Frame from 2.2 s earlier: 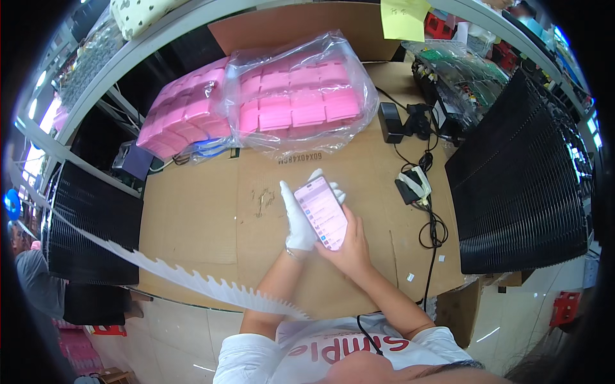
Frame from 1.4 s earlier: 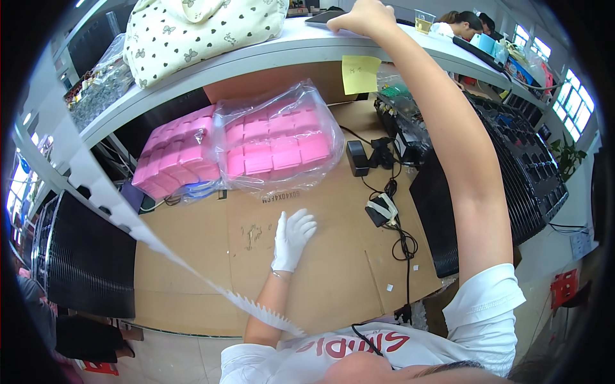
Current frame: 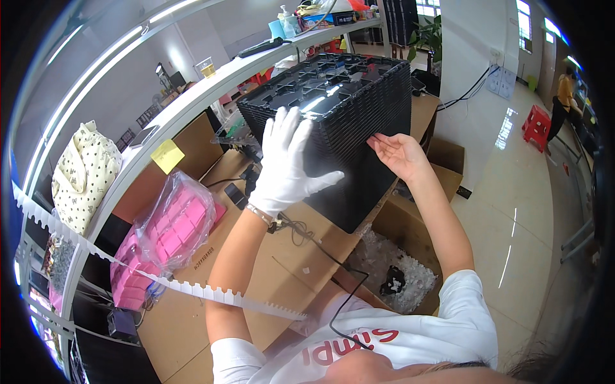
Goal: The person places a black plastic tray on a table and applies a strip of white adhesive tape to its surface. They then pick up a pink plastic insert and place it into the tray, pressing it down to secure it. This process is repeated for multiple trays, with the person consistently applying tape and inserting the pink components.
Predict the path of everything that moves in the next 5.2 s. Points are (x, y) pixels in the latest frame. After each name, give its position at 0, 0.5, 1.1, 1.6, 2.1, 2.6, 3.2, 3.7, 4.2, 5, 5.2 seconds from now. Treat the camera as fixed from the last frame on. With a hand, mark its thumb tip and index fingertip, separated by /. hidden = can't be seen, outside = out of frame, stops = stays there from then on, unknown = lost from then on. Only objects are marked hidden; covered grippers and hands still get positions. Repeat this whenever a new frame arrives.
short stack of black plastic trays: (332, 104) (338, 79) (325, 97) (235, 251) (227, 302) (235, 279) stops
black plastic tray: (327, 84) (328, 54) (319, 75) (232, 245) (221, 297) (230, 272) (228, 271) (229, 278) stops
white adhesive tape strip: (144, 274) (144, 274) (144, 274) (144, 274) (144, 274) (144, 274) (144, 274) (144, 274) (132, 309) (137, 319) (119, 319)
left hand: (333, 171)/(310, 118) (300, 116)/(308, 57) (276, 177)/(288, 154) (212, 355)/(211, 358) (227, 373)/(207, 370) (223, 343)/(200, 336) (230, 346)/(205, 336) (198, 351)/(191, 344) (197, 340)/(199, 336) (192, 334)/(201, 326) (176, 335)/(183, 325)
right hand: (388, 137)/(377, 135) (372, 102)/(359, 100) (391, 66)/(370, 60) (286, 201)/(266, 205) (268, 257)/(254, 262) (274, 252)/(260, 256) (294, 241)/(277, 246) (317, 246)/(311, 246) (225, 316)/(217, 315) (210, 337)/(210, 335) (217, 334)/(213, 328)

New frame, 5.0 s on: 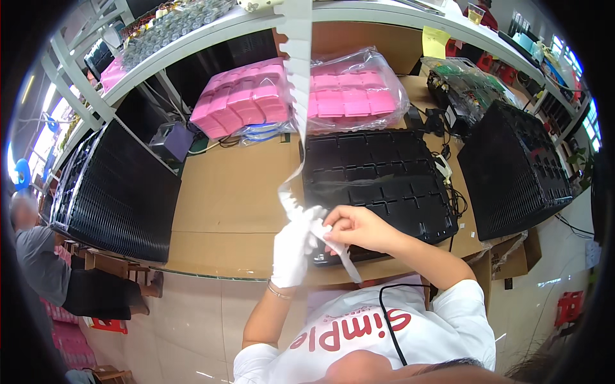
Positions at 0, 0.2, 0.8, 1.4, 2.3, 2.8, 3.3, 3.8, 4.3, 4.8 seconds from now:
white adhesive tape strip: (298, 168) (263, 152) (312, 153) (265, 149) (284, 146) (303, 143) (296, 144) (279, 146) (285, 133) (270, 138)
small white tape piece: hidden hidden (340, 225) (319, 154) (317, 151) (315, 151) (320, 143) hidden hidden hidden
small white tape piece: hidden hidden hidden hidden hidden hidden hidden (343, 216) (387, 152) (402, 143)
left hand: (308, 222)/(317, 217) (282, 208)/(292, 199) (326, 218)/(327, 214) (322, 216)/(323, 213) (331, 221)/(331, 217) (329, 221)/(330, 217) (327, 218)/(327, 215) (335, 210)/(331, 207) (330, 206)/(329, 210) (332, 213)/(330, 213)
right hand: (327, 238)/(325, 235) (338, 240)/(332, 229) (352, 230)/(352, 224) (319, 151)/(321, 149) (319, 148)/(319, 145) (317, 147)/(318, 144) (321, 138)/(320, 137) (346, 217)/(347, 214) (392, 153)/(392, 150) (403, 143)/(409, 140)

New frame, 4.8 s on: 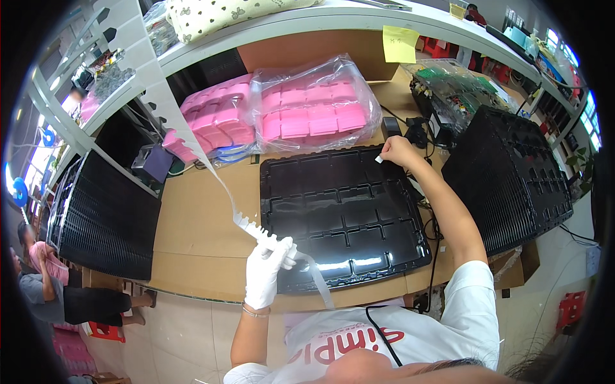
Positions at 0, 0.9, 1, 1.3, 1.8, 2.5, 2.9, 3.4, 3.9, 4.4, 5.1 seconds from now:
white adhesive tape strip: (216, 173) (223, 174) (222, 172) (231, 172) (243, 187) (235, 192) (241, 191) (231, 196) (273, 185) (249, 178) (247, 170)
small white tape piece: (380, 158) (374, 166) (373, 166) (382, 175) hidden hidden hidden hidden hidden hidden hidden
small white tape piece: hidden hidden hidden hidden (293, 269) (292, 270) (291, 270) (316, 276) hidden hidden hidden
small white tape piece: hidden hidden hidden hidden hidden hidden hidden hidden (328, 274) (403, 245) (403, 247)
left hand: (287, 244)/(287, 243) (288, 246)/(289, 246) (287, 245)/(288, 246) (289, 246)/(287, 246) (279, 263)/(280, 257) (266, 273)/(265, 264) (266, 274)/(264, 263) (281, 271)/(278, 263) (316, 265)/(316, 261) (324, 262)/(322, 260) (327, 264)/(324, 264)
right hand: (381, 158)/(387, 155) (376, 162)/(381, 160) (375, 161)/(379, 160) (378, 164)/(371, 166) (300, 268)/(298, 265) (292, 267)/(295, 259) (290, 265)/(294, 259) (303, 266)/(301, 267) (333, 273)/(335, 270) (405, 246)/(405, 244) (404, 243)/(409, 238)

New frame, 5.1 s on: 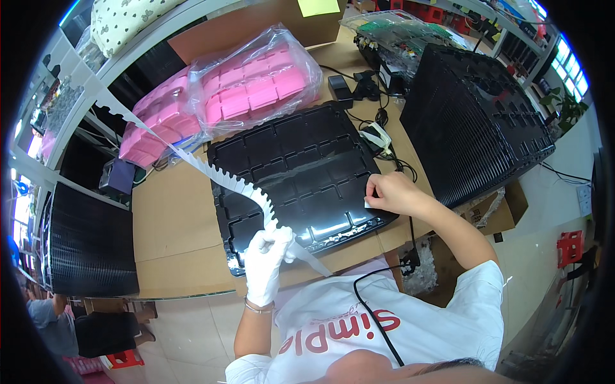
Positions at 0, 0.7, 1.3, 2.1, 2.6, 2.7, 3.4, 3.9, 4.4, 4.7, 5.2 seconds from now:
white adhesive tape strip: (187, 158) (186, 160) (177, 175) (147, 164) stops
pink foam insert sheet: hidden hidden hidden hidden (253, 90) (254, 89) (259, 95) (270, 129) (291, 181) stops
small white tape piece: (368, 204) (368, 204) (444, 255) hidden hidden hidden hidden hidden hidden hidden hidden
left hand: (286, 236)/(283, 237) (287, 234)/(283, 237) (308, 279)/(305, 273) (232, 136)/(230, 139) (262, 125)/(257, 127) (268, 121)/(263, 117) (172, 122)/(218, 126) (211, 149)/(212, 152) (240, 232)/(221, 219) (246, 233)/(229, 223) (232, 174)/(223, 163)
right hand: (368, 200)/(373, 194) (369, 201)/(373, 198) (445, 255)/(448, 253) (283, 105)/(280, 101) (268, 96)/(269, 91) (265, 90)/(266, 86) (319, 73)/(322, 72) (333, 112)/(335, 104) (372, 192)/(376, 180) (371, 191)/(375, 179) (340, 141)/(337, 129)

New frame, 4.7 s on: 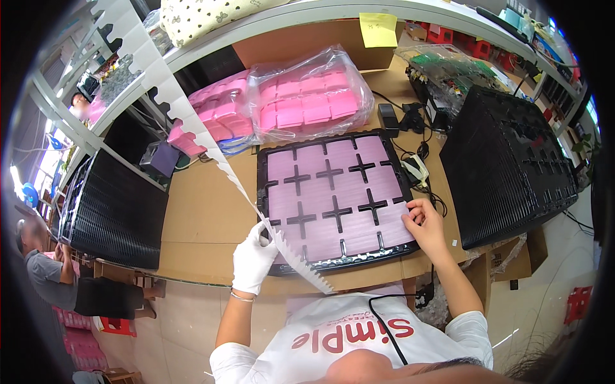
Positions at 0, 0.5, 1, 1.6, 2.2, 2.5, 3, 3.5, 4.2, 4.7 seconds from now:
black plastic tray: (335, 200) (335, 200) (335, 200) (334, 199) (312, 186) (187, 205) (211, 220) stops
white adhesive tape strip: (221, 163) (221, 163) (221, 163) (221, 163) (221, 163) (221, 163) (221, 163) (166, 227) (230, 186) (194, 185)
pink foam insert sheet: (334, 197) (332, 197) (336, 197) (333, 197) (309, 186) (186, 204) (211, 219) stops
small white tape piece: hidden hidden hidden hidden hidden hidden hidden hidden (302, 257) (279, 163)
left hand: (280, 236)/(266, 224) (279, 180)/(272, 169) (281, 173)/(275, 166) (274, 252)/(267, 246) (239, 232)/(234, 224) (140, 247)/(139, 245) (180, 234)/(166, 235) (250, 245)/(259, 230) (290, 251)/(291, 248) (281, 241)/(282, 239)
right hand: (403, 219)/(408, 208) (382, 167)/(381, 156) (378, 156)/(377, 148) (413, 237)/(408, 232) (430, 223)/(426, 195) (449, 221)/(445, 199) (426, 222)/(425, 207) (308, 288)/(304, 274) (315, 263)/(313, 258) (281, 161)/(283, 158)

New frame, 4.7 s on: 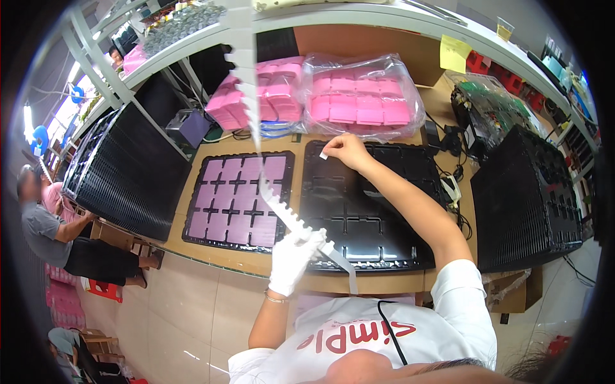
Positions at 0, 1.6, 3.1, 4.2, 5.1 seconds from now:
white adhesive tape strip: (259, 158) (274, 159) (275, 144) (273, 167) (281, 169)
small white tape piece: (324, 156) (349, 182) hidden hidden hidden
small white tape piece: hidden hidden (414, 160) (359, 250) hidden
small white tape piece: hidden hidden hidden (330, 259) (321, 249)
left hand: (321, 235)/(320, 233) (316, 231)/(314, 227) (342, 238)/(337, 236) (317, 245)/(317, 242) (302, 253)/(295, 242)
right hand: (327, 154)/(329, 152) (342, 177)/(337, 179) (415, 158)/(420, 157) (335, 256)/(336, 254) (321, 245)/(324, 239)

